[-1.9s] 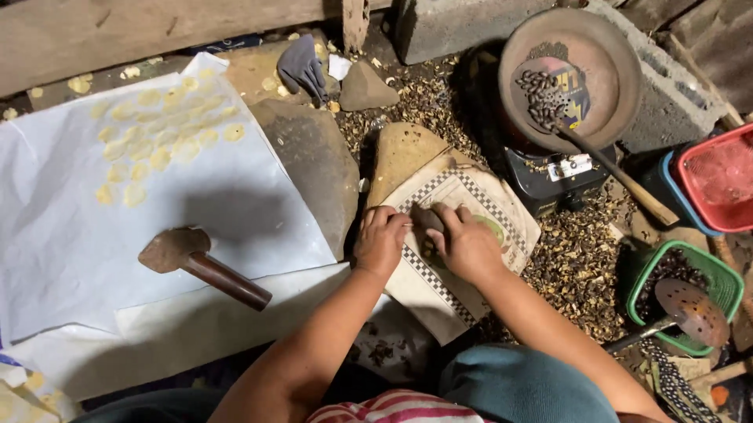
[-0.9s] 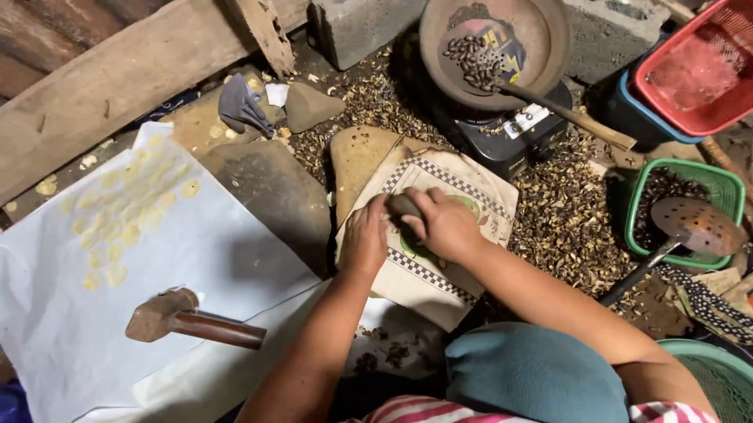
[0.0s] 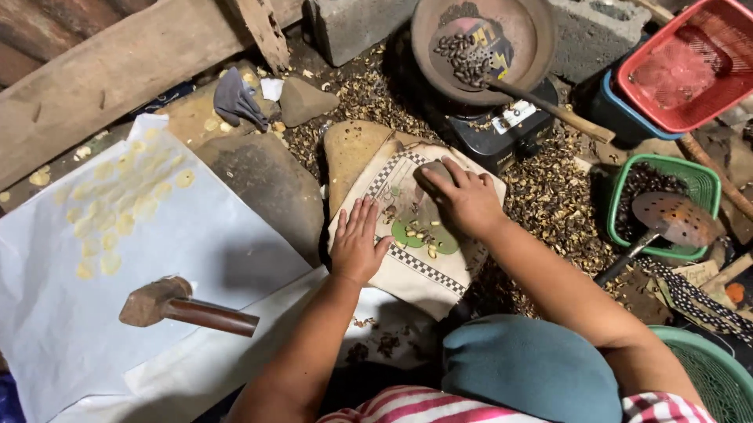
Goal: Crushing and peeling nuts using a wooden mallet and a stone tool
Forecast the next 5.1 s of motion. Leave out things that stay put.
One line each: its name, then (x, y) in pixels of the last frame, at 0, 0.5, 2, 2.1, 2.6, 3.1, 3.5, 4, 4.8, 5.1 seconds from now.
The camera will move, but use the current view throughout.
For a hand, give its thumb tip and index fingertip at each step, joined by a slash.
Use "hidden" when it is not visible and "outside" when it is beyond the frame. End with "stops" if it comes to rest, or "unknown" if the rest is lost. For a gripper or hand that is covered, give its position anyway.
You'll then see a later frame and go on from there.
handful of peeled yellow nuts: (420, 236) hidden hidden (414, 230) (380, 220) (376, 234) (377, 236) (379, 238) (362, 212) (90, 153)
left hand: (394, 239)/(376, 205) (381, 229)/(381, 208) (397, 220)/(406, 215) (392, 209)/(409, 211) (373, 202)/(379, 206) (388, 231)/(390, 229) (390, 231)/(392, 232) (364, 215)/(383, 215) (357, 193)/(369, 194) (46, 122)/(94, 118)
right hand: (438, 203)/(425, 173) (411, 233)/(419, 235) (434, 243)/(434, 237) (433, 231)/(433, 225) (450, 245)/(449, 240) (425, 241)/(426, 232) (426, 239)/(425, 229) (413, 216)/(410, 214) (431, 191)/(415, 184) (274, 239)/(254, 234)

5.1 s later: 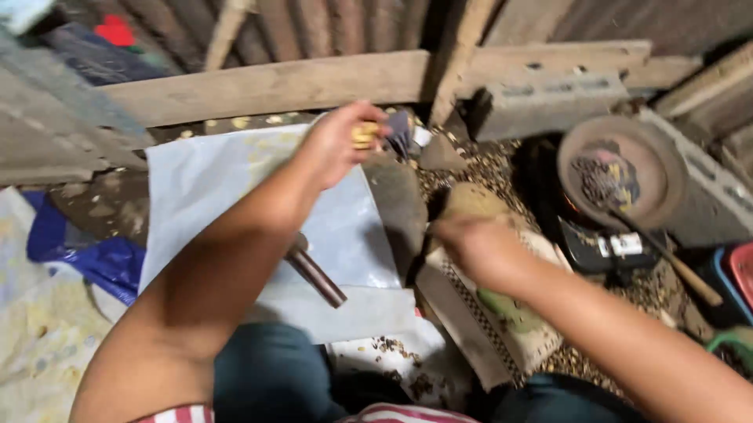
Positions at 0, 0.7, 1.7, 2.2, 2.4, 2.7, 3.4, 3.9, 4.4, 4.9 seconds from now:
brown mallet: (306, 264) (385, 238) (373, 206) (360, 184) (358, 152) (350, 196) (351, 175) (351, 196) (352, 175) (327, 167)
left hand: (360, 107)/(377, 116) (311, 222)/(314, 215) (317, 204)/(316, 200) (316, 200)/(319, 188) (324, 198)/(317, 178) (314, 214)/(304, 196) (322, 218)/(316, 213) (319, 213)/(317, 204) (314, 211)/(308, 208) (311, 207)/(299, 188)
right hand: (446, 242)/(434, 232) (374, 247)/(388, 241) (364, 207)/(384, 203) (349, 197)/(370, 193) (343, 164)/(342, 188) (344, 206)/(364, 201) (343, 193)/(365, 187) (345, 208)/(366, 200) (335, 196)/(351, 200) (319, 187)/(334, 189)

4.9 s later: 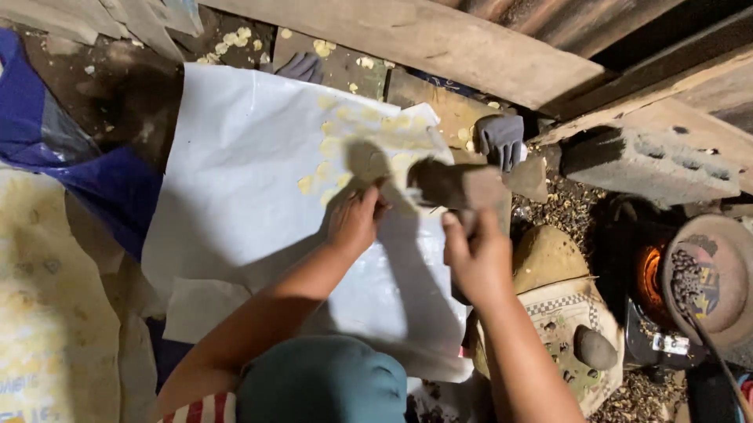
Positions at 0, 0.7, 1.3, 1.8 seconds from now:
brown mallet: (461, 200) (407, 221) (415, 203) (419, 196)
left hand: (386, 210)/(382, 184) (356, 227)/(362, 219) (359, 213)/(357, 204) (358, 220)/(349, 190)
right hand: (444, 221)/(457, 229) (397, 239)/(421, 234) (398, 221)/(412, 224) (409, 223)/(422, 223)

